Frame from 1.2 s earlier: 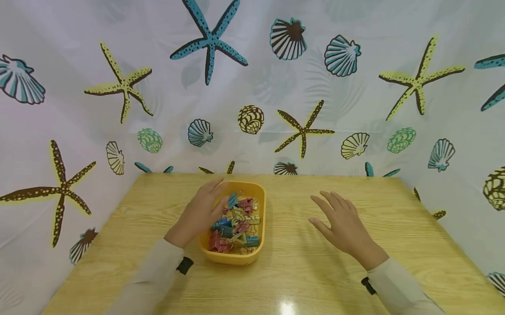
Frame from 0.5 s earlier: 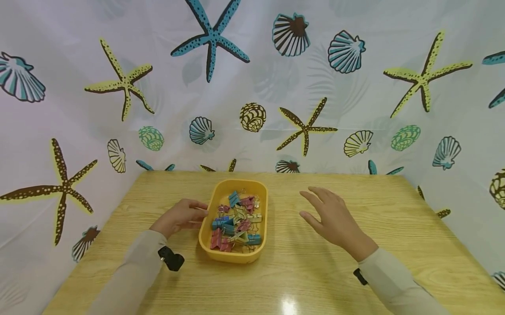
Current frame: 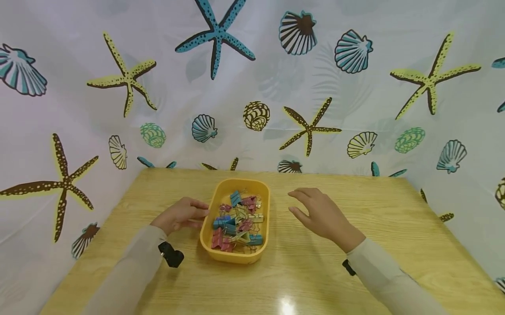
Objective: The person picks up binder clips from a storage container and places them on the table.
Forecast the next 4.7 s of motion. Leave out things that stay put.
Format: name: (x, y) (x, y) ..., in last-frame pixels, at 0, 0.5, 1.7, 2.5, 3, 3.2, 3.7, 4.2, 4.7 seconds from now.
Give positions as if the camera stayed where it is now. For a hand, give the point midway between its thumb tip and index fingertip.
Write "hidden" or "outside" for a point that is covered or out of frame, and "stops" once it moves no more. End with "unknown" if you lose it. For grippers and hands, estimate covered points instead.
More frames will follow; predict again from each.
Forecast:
pink binder clip: (245, 226) (245, 226) hidden (244, 223) (246, 216) (247, 212) (257, 203) (286, 199) (286, 207)
right hand: (288, 200) (262, 192) (245, 225) (246, 212) (251, 207) (251, 205) (261, 192) (283, 187) (284, 196)

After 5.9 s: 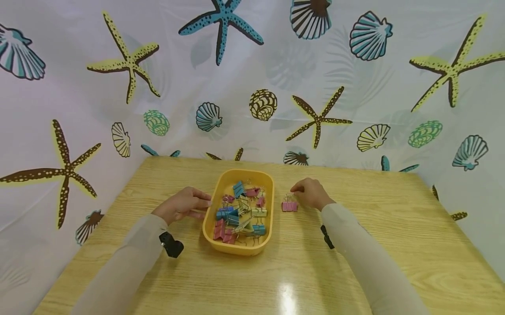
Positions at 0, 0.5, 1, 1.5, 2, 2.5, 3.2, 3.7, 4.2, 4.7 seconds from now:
pale yellow binder clip: (245, 227) (245, 227) (245, 227) (245, 227) (246, 226) (246, 228) (244, 211) (282, 186) (310, 202) (309, 207)
right hand: (293, 190) (296, 188) (287, 193) (252, 220) (249, 226) (251, 223) (248, 207) (283, 182) (309, 197) (307, 201)

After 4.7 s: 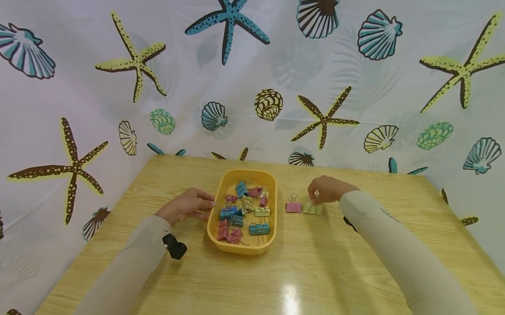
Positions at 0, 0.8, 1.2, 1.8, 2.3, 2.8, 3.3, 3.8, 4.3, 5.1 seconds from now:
right hand: (312, 202) (307, 196) (306, 197) (305, 195) (300, 192) (254, 200) (227, 210) (228, 213) (235, 211) (236, 218)

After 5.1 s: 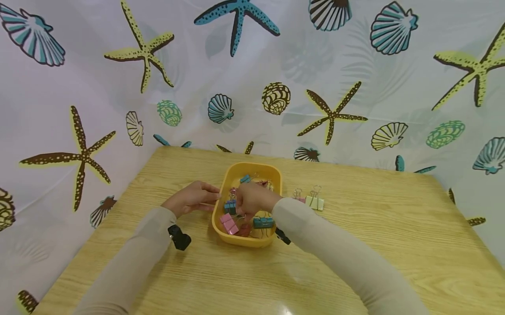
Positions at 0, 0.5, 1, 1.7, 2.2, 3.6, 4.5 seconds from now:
large pink binder clip: (229, 224) (235, 210) (283, 187) (340, 203) (338, 209) (333, 207) hidden
right hand: (241, 211) (247, 197) (292, 177) (340, 190) (335, 194) (328, 190) (285, 190)

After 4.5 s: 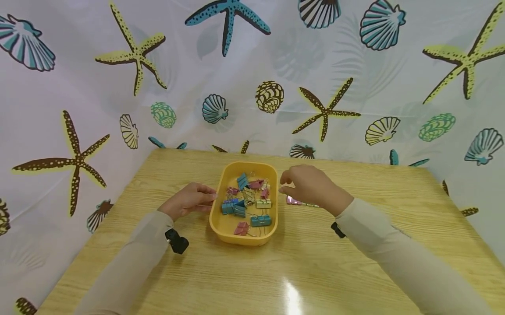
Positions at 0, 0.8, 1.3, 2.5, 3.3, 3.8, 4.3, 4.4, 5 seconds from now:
large blue binder clip: (239, 211) (239, 211) (240, 211) (237, 210) (239, 203) (244, 202) (254, 199) (256, 199) (283, 192)
right hand: (281, 188) (250, 212) (252, 210) (253, 207) (258, 195) (256, 192) (261, 188) (263, 187) (289, 181)

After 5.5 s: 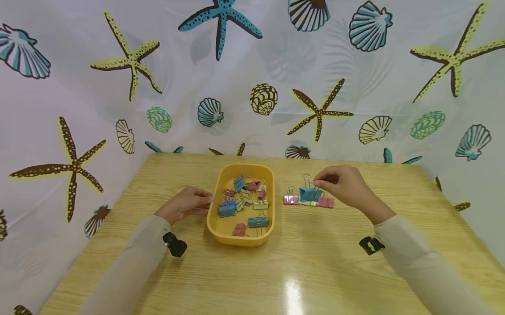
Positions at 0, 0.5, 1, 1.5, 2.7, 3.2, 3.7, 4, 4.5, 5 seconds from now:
large blue binder clip: (310, 194) (339, 202) (348, 204) (343, 204) stops
right hand: (313, 182) (340, 190) (346, 190) (339, 188) (336, 186) (335, 184) (322, 173) (285, 175) (240, 186) (226, 195)

